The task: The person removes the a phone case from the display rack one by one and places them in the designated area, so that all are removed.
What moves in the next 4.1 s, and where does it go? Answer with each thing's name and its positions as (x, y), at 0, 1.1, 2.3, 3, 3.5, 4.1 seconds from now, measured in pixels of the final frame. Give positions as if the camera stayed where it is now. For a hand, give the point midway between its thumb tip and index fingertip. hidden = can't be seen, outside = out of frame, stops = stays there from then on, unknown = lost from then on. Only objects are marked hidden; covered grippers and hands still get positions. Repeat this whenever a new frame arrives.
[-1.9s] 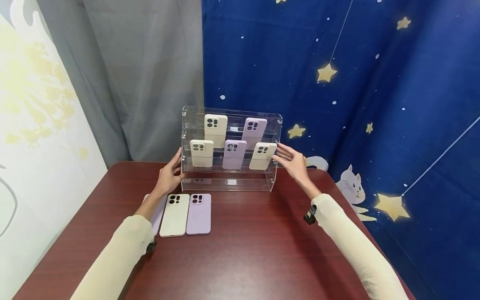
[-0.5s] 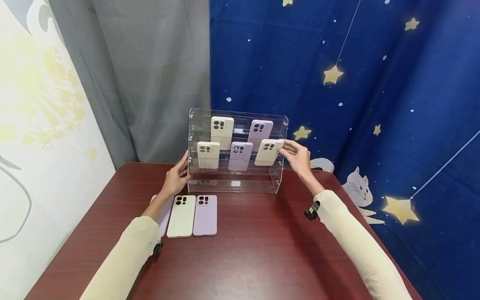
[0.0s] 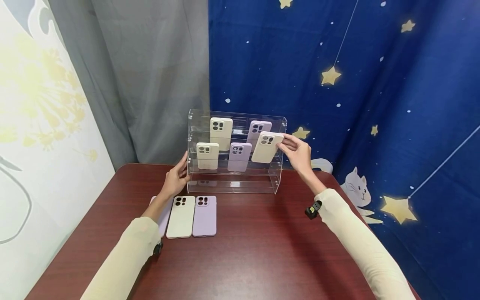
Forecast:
cream phone case: (267, 148) (248, 172) (228, 199) (228, 210) (227, 214) (227, 215)
right hand: (276, 139) (255, 155) (234, 182) (233, 193) (231, 198) (231, 198)

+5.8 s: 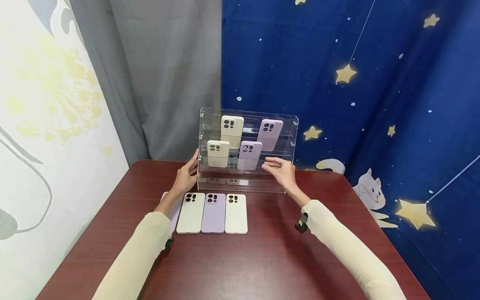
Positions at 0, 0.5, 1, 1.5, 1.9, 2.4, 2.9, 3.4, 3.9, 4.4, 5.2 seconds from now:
lilac phone case: (250, 155) (250, 155) (250, 155) (249, 155) (250, 152) (251, 148) (254, 145) (257, 150) (260, 164) (261, 180) (260, 200)
right hand: (260, 162) (258, 152) (256, 146) (254, 145) (256, 143) (258, 139) (262, 135) (266, 135) (267, 148) (266, 164) (264, 182)

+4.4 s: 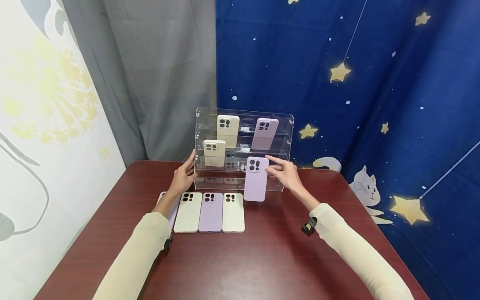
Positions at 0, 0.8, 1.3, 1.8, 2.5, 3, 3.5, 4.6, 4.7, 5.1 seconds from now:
lilac phone case: (257, 178) (256, 198) (256, 204) (255, 210) stops
right hand: (262, 162) (261, 181) (260, 188) (257, 194) (257, 196) (258, 188) (253, 172) (233, 153) (231, 152) (226, 150)

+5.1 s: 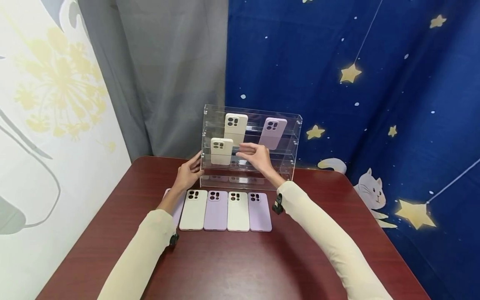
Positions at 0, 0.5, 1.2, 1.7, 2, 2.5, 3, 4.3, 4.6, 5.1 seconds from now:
cream phone case: (221, 151) (221, 151) (221, 150) (228, 145) (233, 143) (245, 141) (256, 149) (278, 185) (282, 193) (282, 202)
right hand: (234, 149) (228, 146) (226, 142) (234, 137) (239, 134) (252, 133) (264, 133) (282, 168) (285, 176) (285, 185)

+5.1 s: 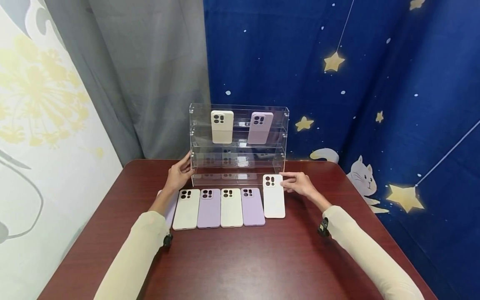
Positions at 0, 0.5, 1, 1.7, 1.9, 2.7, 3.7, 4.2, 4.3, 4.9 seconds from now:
cream phone case: (274, 196) (273, 203) stops
right hand: (277, 179) (273, 187) (273, 190) (274, 182) (274, 176) (268, 149) (267, 126) (266, 122) (266, 122) (266, 118)

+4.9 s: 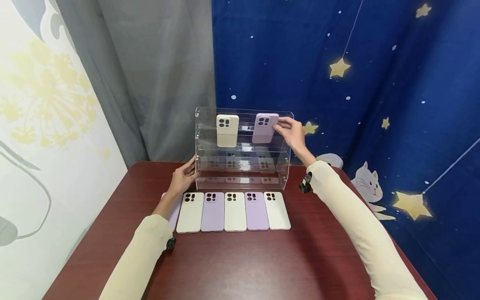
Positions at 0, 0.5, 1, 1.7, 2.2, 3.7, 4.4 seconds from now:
lilac phone case: (265, 128) (270, 123) (276, 125) (289, 150) (294, 167) (300, 204) (297, 210)
right hand: (271, 122) (277, 117) (283, 119) (296, 133) (300, 151) (301, 189) (298, 197)

